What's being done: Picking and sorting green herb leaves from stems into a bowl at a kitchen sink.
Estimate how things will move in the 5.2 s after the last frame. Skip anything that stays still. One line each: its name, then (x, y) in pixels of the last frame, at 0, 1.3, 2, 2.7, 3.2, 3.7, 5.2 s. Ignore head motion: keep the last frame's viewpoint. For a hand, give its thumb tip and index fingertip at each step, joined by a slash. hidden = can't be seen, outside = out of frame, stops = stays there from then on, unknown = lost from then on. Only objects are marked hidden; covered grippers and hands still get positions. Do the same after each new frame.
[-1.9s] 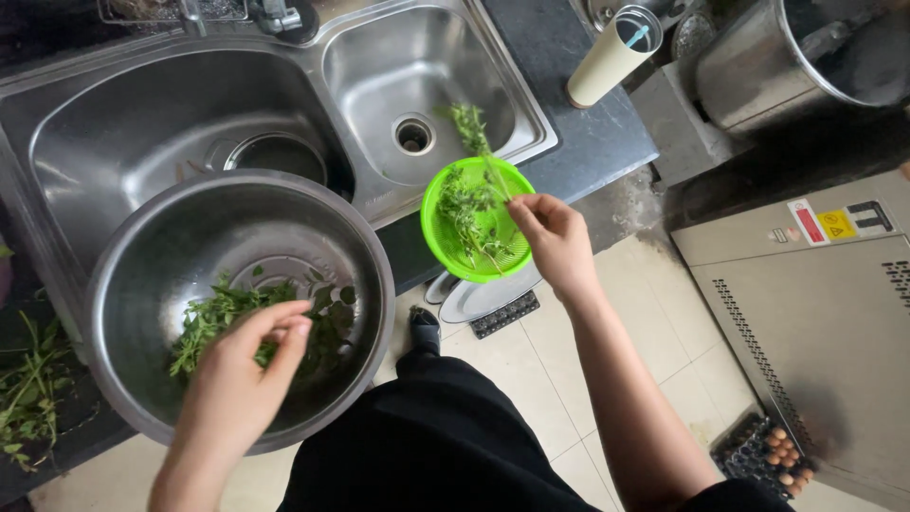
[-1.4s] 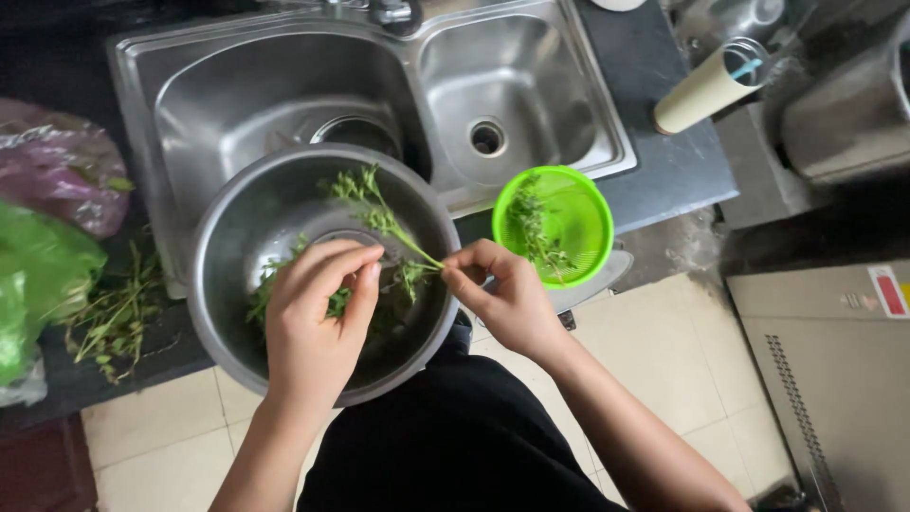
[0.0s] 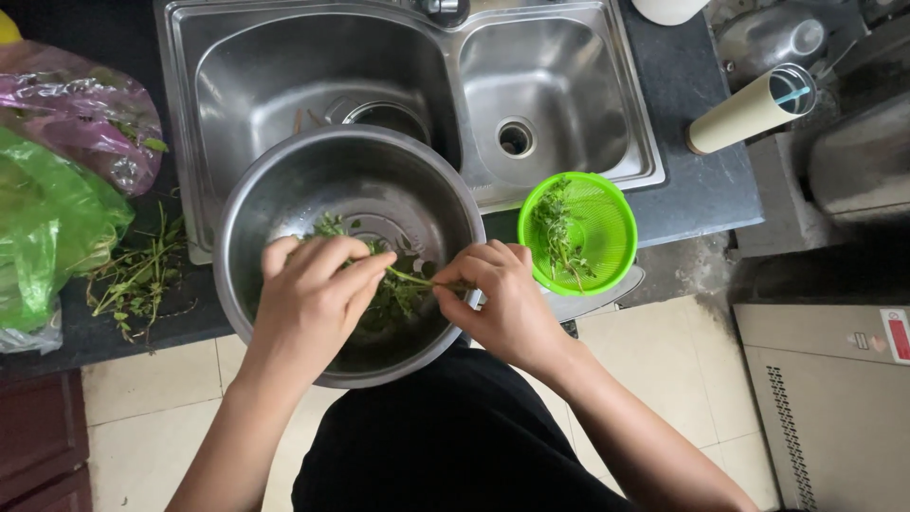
bushy herb sprig: hidden hidden hidden hidden (568, 210) (612, 170) (587, 171)
left hand: (381, 277)/(387, 258) (390, 291)/(396, 258) (259, 276)/(227, 241) (351, 302)/(338, 254) (445, 312)/(451, 269) (495, 288)/(501, 272) (588, 222)/(609, 209)
right hand: (442, 298)/(442, 285) (403, 301)/(400, 273) (570, 233)/(572, 227) (555, 260)/(565, 259) (606, 228)/(604, 225) (658, 220)/(651, 202) (591, 245)/(596, 225)

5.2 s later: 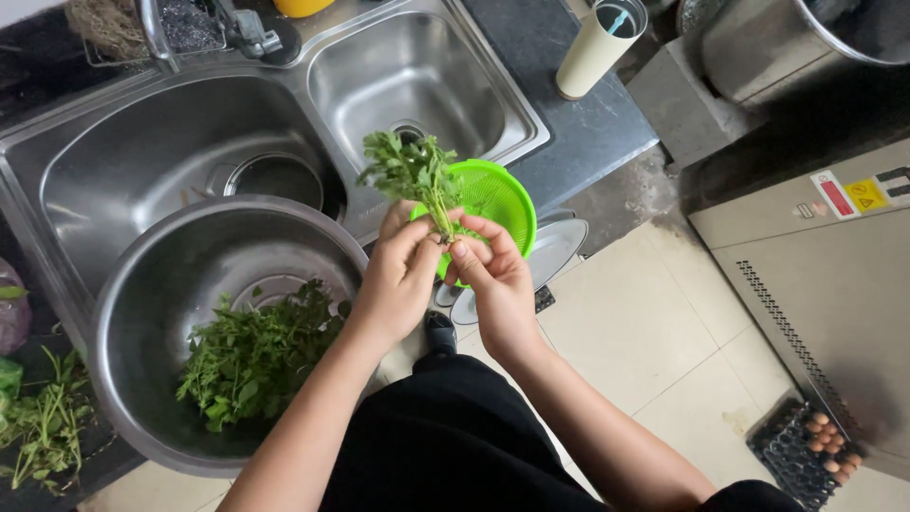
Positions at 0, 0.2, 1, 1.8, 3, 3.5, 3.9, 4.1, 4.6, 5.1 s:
bushy herb sprig: (419, 182) (406, 184) (397, 195) (279, 240) (257, 341) (279, 312) (268, 313) (224, 384) hidden hidden
long branching herb sprig: hidden hidden hidden (369, 259) (369, 259) (369, 259) (369, 259) (369, 259) (369, 259) (450, 220)
left hand: (436, 233)/(453, 211) (430, 236)/(448, 230) (392, 265)/(394, 258) (39, 405)/outside (267, 363)/(259, 343) (189, 347)/(203, 329) (211, 354)/(204, 319) (241, 385)/(260, 358) (69, 418)/(9, 418) (205, 370)/(143, 326)
right hand: (459, 248)/(460, 225) (454, 250)/(459, 229) (421, 265)/(430, 250) (342, 289)/(345, 277) (313, 342)/(311, 333) (306, 317)/(305, 304) (294, 316)/(292, 293) (245, 405)/(224, 385) (420, 262)/(418, 246) (470, 248)/(485, 246)

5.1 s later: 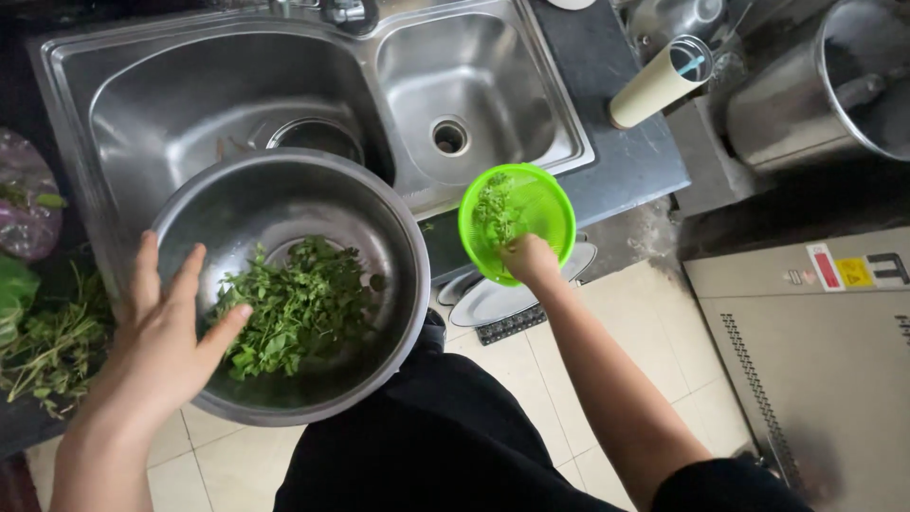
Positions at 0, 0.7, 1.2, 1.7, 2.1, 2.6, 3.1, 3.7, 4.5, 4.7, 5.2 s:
long branching herb sprig: (498, 216) (413, 188) (274, 236) (216, 275) (234, 250) (220, 267) (198, 278) (247, 261) (262, 317) (256, 303) (255, 296)
left hand: (245, 307)/(190, 250) (341, 293)/(336, 257) (350, 306)/(360, 282) (346, 305)/(344, 282) (331, 294)/(327, 283) (318, 309)/(325, 287) (339, 315)/(333, 303) (292, 321)/(280, 304) (308, 291)/(305, 285) (239, 285)/(232, 277) (282, 303)/(274, 276)
right hand: (497, 247)/(510, 248) (452, 246)/(450, 266) (384, 282)/(377, 287) (377, 274)/(377, 279) (358, 297)/(350, 290) (361, 288)/(354, 290) (363, 292)/(346, 303) (355, 301)/(355, 297) (350, 303)/(349, 303) (367, 294)/(366, 295) (378, 292)/(378, 292)

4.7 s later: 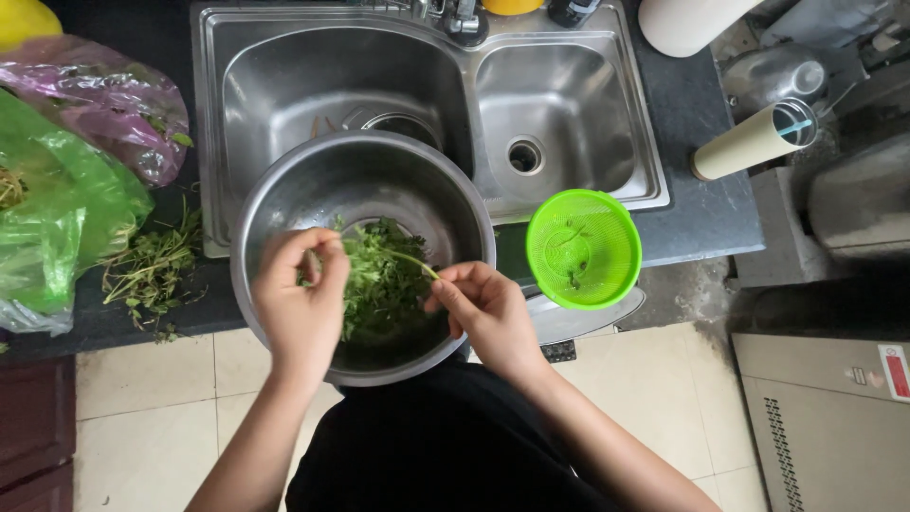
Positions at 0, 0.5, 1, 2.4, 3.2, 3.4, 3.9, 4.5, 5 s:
large stainless steel bowl: (363, 257) (363, 257) (363, 257) (363, 257) (363, 257) (363, 257) (369, 260) (360, 254) (314, 238)
green plastic colander: (583, 249) (583, 249) (583, 249) (583, 249) (583, 249) (583, 249) (583, 249) (625, 259) (648, 236)
long branching herb sprig: (384, 256) (386, 249) (392, 274) (428, 283) (161, 276) hidden hidden hidden hidden
left hand: (337, 246)/(333, 237) (370, 271)/(372, 245) (377, 274)/(374, 266) (364, 259)/(363, 252) (144, 257)/(94, 240) (144, 266)/(82, 249) (326, 334)/(340, 332) (315, 336)/(316, 346) (303, 330)/(311, 352)
right hand: (439, 285)/(435, 286) (447, 286)/(446, 286) (434, 302)/(436, 293) (459, 298)/(456, 285) (434, 305)/(434, 286) (469, 310)/(473, 292) (477, 347)/(497, 331) (589, 311)/(598, 301) (689, 263)/(665, 254)

